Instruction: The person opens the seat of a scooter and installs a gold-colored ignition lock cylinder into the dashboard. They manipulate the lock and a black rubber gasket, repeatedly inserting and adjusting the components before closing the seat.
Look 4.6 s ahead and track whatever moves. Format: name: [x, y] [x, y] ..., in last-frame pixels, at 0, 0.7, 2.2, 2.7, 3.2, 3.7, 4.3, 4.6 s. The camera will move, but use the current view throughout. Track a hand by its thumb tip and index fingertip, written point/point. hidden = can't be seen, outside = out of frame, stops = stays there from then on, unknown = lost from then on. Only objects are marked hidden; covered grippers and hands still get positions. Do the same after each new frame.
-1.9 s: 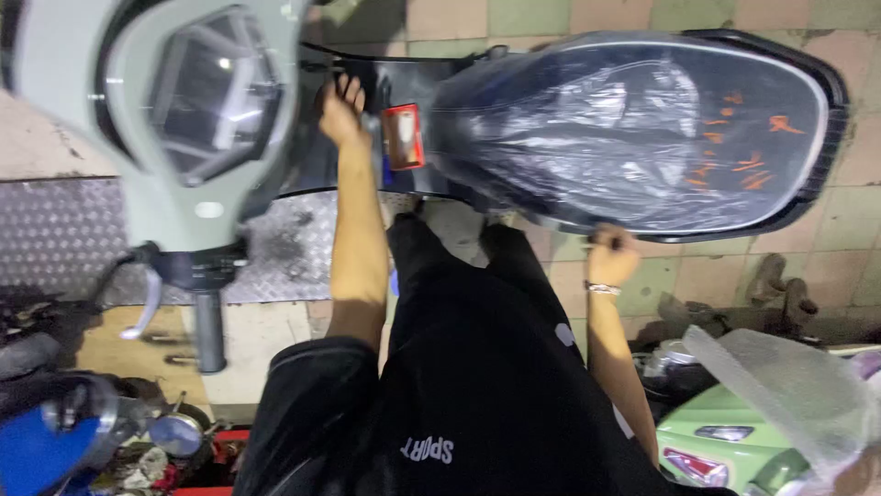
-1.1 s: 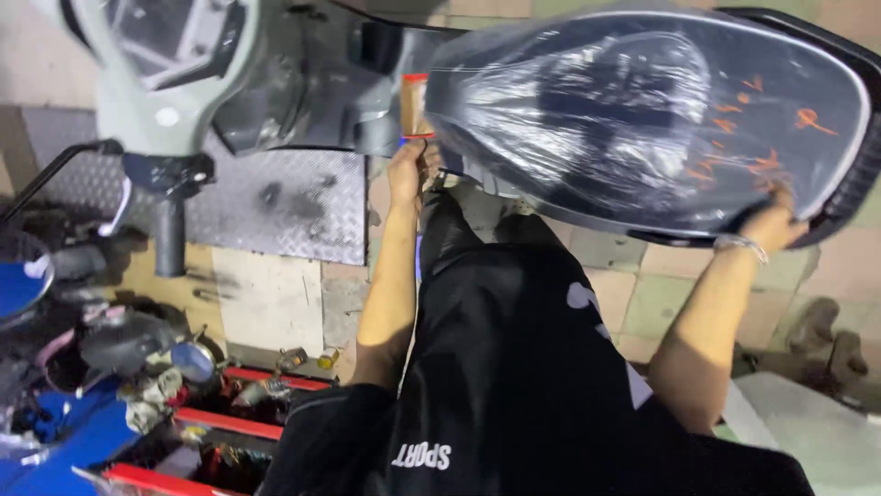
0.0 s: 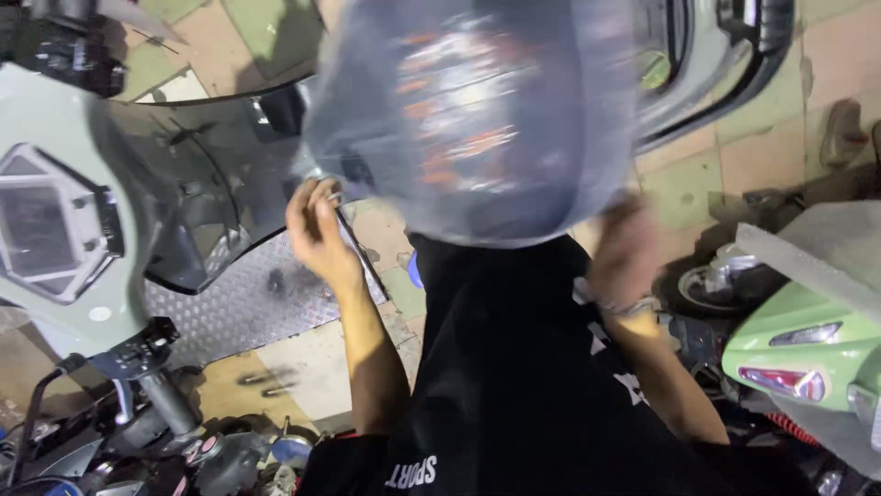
plastic-wrapped scooter seat: [475, 117] [254, 181] [239, 170] [234, 186] [237, 189] [241, 195] [264, 200] [264, 200]
gold cylindrical metal cap: [655, 69] [655, 69] [712, 44] [653, 62] [651, 60] [651, 60] [660, 60] [660, 60]
left hand: [323, 198]/[313, 181] [234, 288]/[166, 304] [205, 282]/[145, 307] [206, 285]/[143, 308] [208, 288]/[145, 308] [194, 290]/[139, 318] [367, 276]/[346, 262] [670, 61]/[637, 84]
right hand: [637, 225]/[633, 206] [638, 125]/[652, 120] [677, 63]/[708, 31] [661, 58]/[661, 48] [636, 74]/[656, 54] [641, 78]/[661, 53] [658, 80]/[702, 28] outside

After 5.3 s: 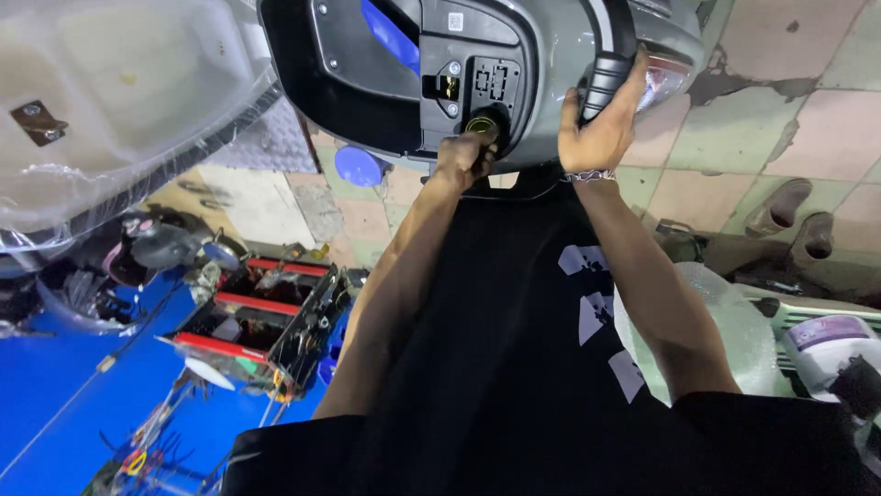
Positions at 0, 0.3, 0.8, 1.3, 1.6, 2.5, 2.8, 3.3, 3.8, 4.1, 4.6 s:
gold cylindrical metal cap: [480, 132] [482, 132] [481, 136] [488, 122] [493, 126] [480, 135] [473, 141] [450, 171] [416, 219] [417, 234] [416, 241]
black rubber ring gasket: hidden hidden hidden hidden hidden hidden hidden hidden [414, 216] [414, 229] [416, 237]
left hand: [497, 130]/[492, 140] [496, 138]/[494, 143] [472, 145]/[468, 175] [433, 158]/[436, 162] [407, 153]/[398, 165] [481, 157]/[486, 111] [469, 135]/[477, 123] [460, 200]/[453, 148] [418, 245]/[411, 170] [416, 262]/[401, 190] [420, 272]/[406, 209]
right hand: [574, 97]/[644, 53] [571, 101]/[643, 57] [484, 135]/[487, 111] [494, 139]/[493, 128] [484, 129]/[510, 126] [513, 163]/[525, 171] [519, 161]/[529, 155] [506, 168]/[509, 160] [436, 236]/[440, 212] [425, 252]/[443, 207] [419, 260]/[435, 214]

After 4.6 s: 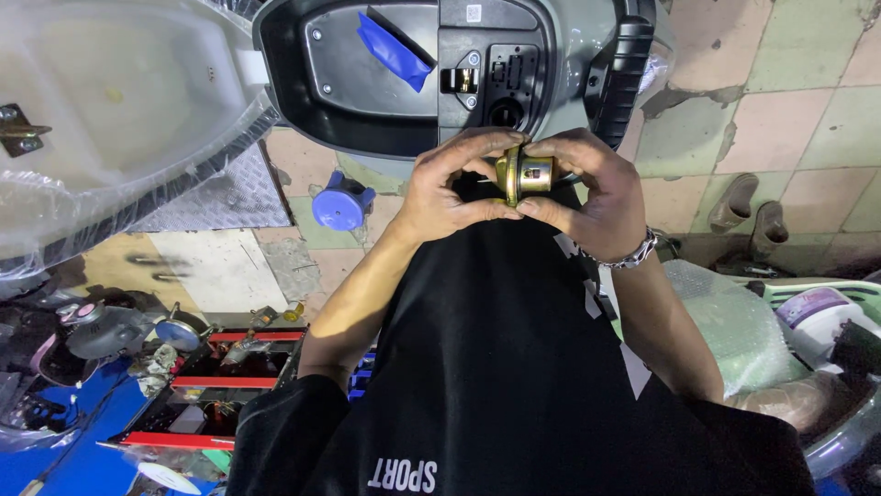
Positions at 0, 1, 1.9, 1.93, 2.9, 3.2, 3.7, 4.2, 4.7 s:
gold cylindrical metal cap: [523, 175] [501, 204] [494, 195] [494, 196] [496, 203] [495, 200] [500, 204] [504, 205] [498, 189]
black rubber ring gasket: [518, 175] [497, 204] [490, 194] [490, 195] [491, 201] [491, 198] [496, 204] [498, 204] [502, 187]
left hand: [525, 214]/[513, 138] [501, 236]/[497, 178] [497, 225]/[494, 171] [494, 224]/[493, 172] [491, 227]/[494, 179] [493, 230]/[491, 181] [507, 236]/[490, 178] [497, 231]/[503, 177] [508, 221]/[502, 169]
right hand: [519, 205]/[535, 147] [500, 225]/[504, 184] [494, 219]/[498, 186] [494, 220]/[499, 186] [493, 223]/[497, 188] [495, 223]/[500, 186] [530, 186]/[523, 181] [504, 214]/[509, 194] [516, 203]/[508, 208]

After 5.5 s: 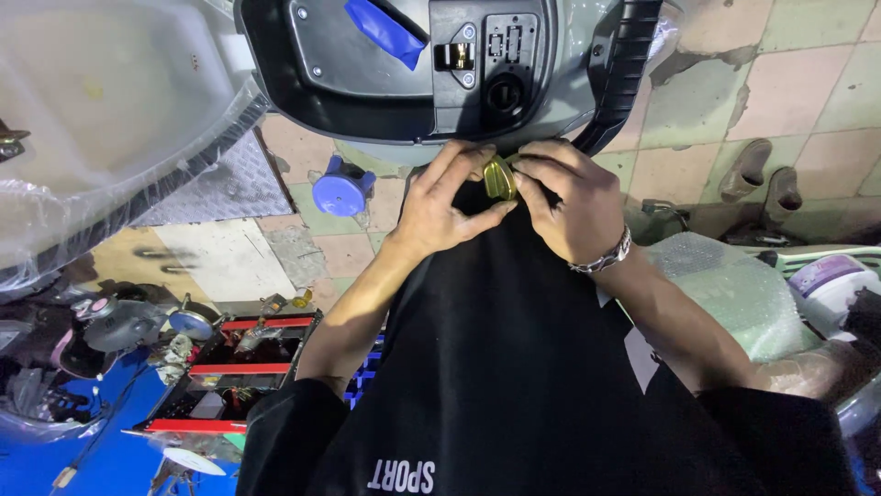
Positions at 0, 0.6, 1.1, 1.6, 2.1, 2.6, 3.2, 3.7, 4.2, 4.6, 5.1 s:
gold cylindrical metal cap: [500, 179] [506, 185] [493, 175] [481, 181] [474, 199] [505, 100] [506, 100] [499, 102] [504, 103] stops
black rubber ring gasket: [511, 171] [518, 166] [502, 166] [502, 173] [535, 170] [593, 108] [602, 65] [610, 59] [616, 41] stops
left hand: [512, 201]/[494, 155] [521, 203]/[508, 159] [509, 201]/[476, 161] [500, 205]/[472, 161] [468, 232]/[471, 180] [509, 126]/[500, 84] [504, 106]/[507, 130] [492, 102]/[510, 101] [493, 122]/[495, 117] [499, 113]/[510, 125] [508, 109]/[497, 77]
right hand: [516, 165]/[518, 167] [528, 160]/[533, 162] [505, 184]/[518, 156] [512, 182]/[516, 180] [546, 178]/[547, 183] [603, 116]/[611, 120] [610, 71]/[627, 68] [616, 65]/[631, 61] [620, 48]/[634, 47] stops

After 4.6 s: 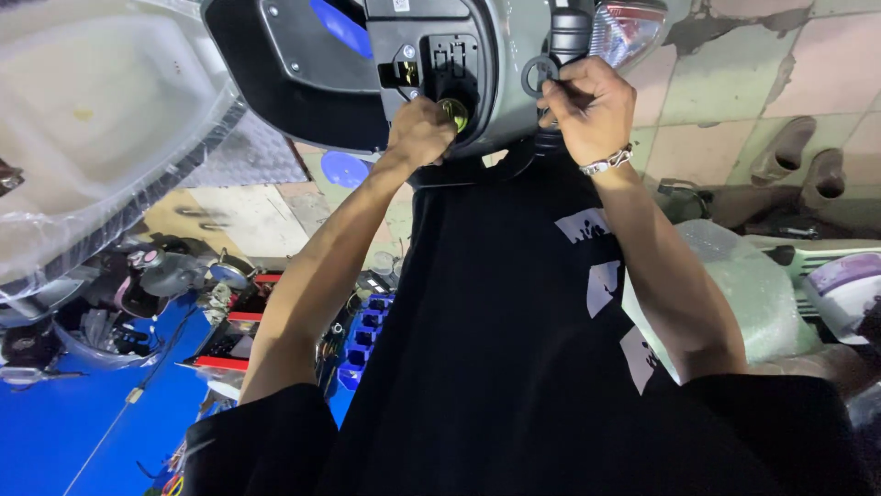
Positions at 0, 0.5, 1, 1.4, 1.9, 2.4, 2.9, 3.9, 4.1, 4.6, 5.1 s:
gold cylindrical metal cap: [452, 116] [454, 115] [452, 114] [448, 118] [446, 130] [436, 188] [436, 199] [427, 208] [426, 209] [425, 217] [447, 213]
black rubber ring gasket: [540, 76] [539, 76] [538, 78] [538, 77] [537, 78] [512, 124] [496, 161] [466, 191] [460, 192] [467, 198] [447, 213]
left hand: [441, 132]/[449, 146] [453, 124]/[441, 92] [459, 121]/[439, 102] [441, 134]/[443, 121] [449, 144]/[445, 106] [455, 221]/[412, 155] [452, 224]/[407, 169] [444, 224]/[408, 188] [443, 224]/[408, 188] [438, 229]/[406, 196] [453, 234]/[419, 195]
right hand: [545, 83]/[558, 82] [543, 82]/[558, 83] [543, 85]/[557, 84] [544, 84]/[555, 85] [541, 84]/[554, 84] [518, 129]/[530, 122] [504, 160]/[520, 147] [468, 203]/[476, 191] [460, 220]/[469, 204] [465, 222]/[475, 191] [452, 235]/[453, 174]

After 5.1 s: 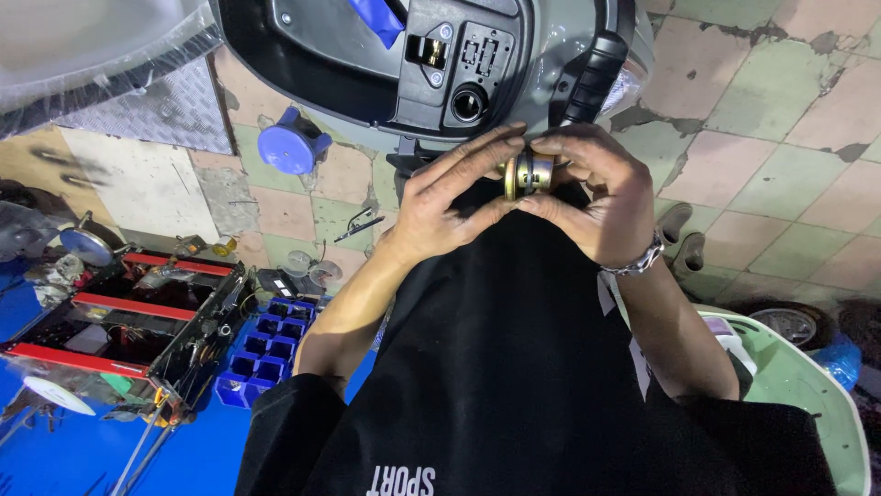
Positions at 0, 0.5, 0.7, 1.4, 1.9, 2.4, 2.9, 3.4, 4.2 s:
gold cylindrical metal cap: [527, 175] [515, 165] [514, 165] [520, 180] [518, 178] [511, 177] [508, 165] [460, 124] [467, 106]
black rubber ring gasket: [527, 175] [514, 160] [514, 156] [520, 170] [520, 169] [514, 185] [507, 173] [461, 123] hidden
left hand: [528, 197]/[524, 143] [504, 170]/[507, 128] [489, 169]/[504, 127] [493, 176]/[503, 146] [494, 170]/[503, 145] [492, 178]/[504, 154] [487, 186]/[493, 134] [473, 147]/[449, 105] [490, 113]/[444, 89]
right hand: [517, 201]/[537, 140] [502, 191]/[530, 138] [538, 175]/[543, 133] [534, 182]/[541, 158] [537, 191]/[537, 159] [539, 185]/[530, 153] [533, 169]/[524, 136] [522, 147]/[531, 126] [552, 122]/[552, 108]

